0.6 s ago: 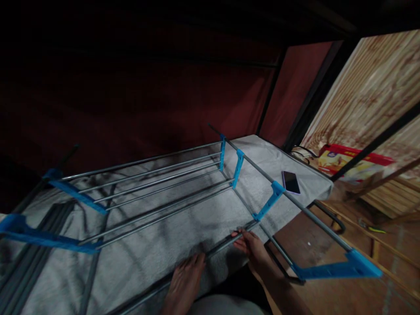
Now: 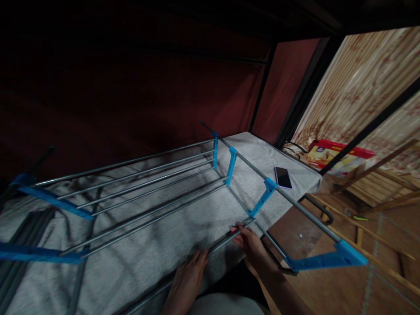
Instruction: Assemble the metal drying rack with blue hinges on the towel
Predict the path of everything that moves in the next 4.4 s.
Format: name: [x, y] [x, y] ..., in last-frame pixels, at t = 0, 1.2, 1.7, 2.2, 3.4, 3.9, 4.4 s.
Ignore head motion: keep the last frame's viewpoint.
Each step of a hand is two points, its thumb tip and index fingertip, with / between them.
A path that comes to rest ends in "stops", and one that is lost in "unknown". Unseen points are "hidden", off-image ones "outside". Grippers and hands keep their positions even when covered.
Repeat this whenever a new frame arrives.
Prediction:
grey metal rod: [198, 256] [188, 236] [161, 245] [72, 203] [179, 246] [190, 237] [192, 233]
left hand: [201, 263]/[209, 251] [157, 258]/[166, 241] [171, 246]/[173, 236] [101, 225]/[115, 219] [173, 256]/[184, 244] [175, 252]/[181, 245] [171, 252]/[177, 245]

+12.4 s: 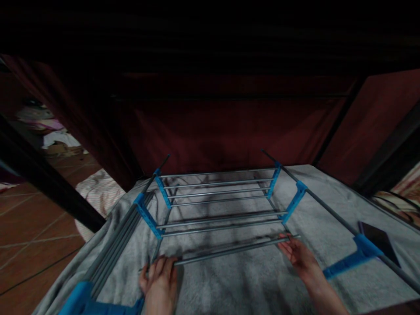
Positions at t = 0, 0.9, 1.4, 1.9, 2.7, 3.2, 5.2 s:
grey metal rod: [226, 252] [226, 251] [225, 256] [228, 259] [223, 262] [215, 262] [225, 235]
left hand: [170, 266]/[177, 260] [161, 264]/[155, 257] [164, 260]/[157, 259] [161, 264]/[159, 263] [163, 277]/[150, 281] [183, 268]/[178, 264] [249, 254]/[247, 250]
right hand: [286, 239]/[289, 238] [292, 235]/[295, 232] [293, 242]/[297, 240] [291, 241]/[295, 240] [286, 238]/[293, 243] unknown

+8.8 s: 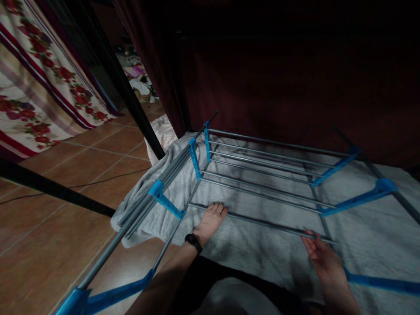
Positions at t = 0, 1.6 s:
grey metal rod: [256, 221] [242, 209]
right hand: [313, 237]/[318, 240] [321, 226]/[326, 228]

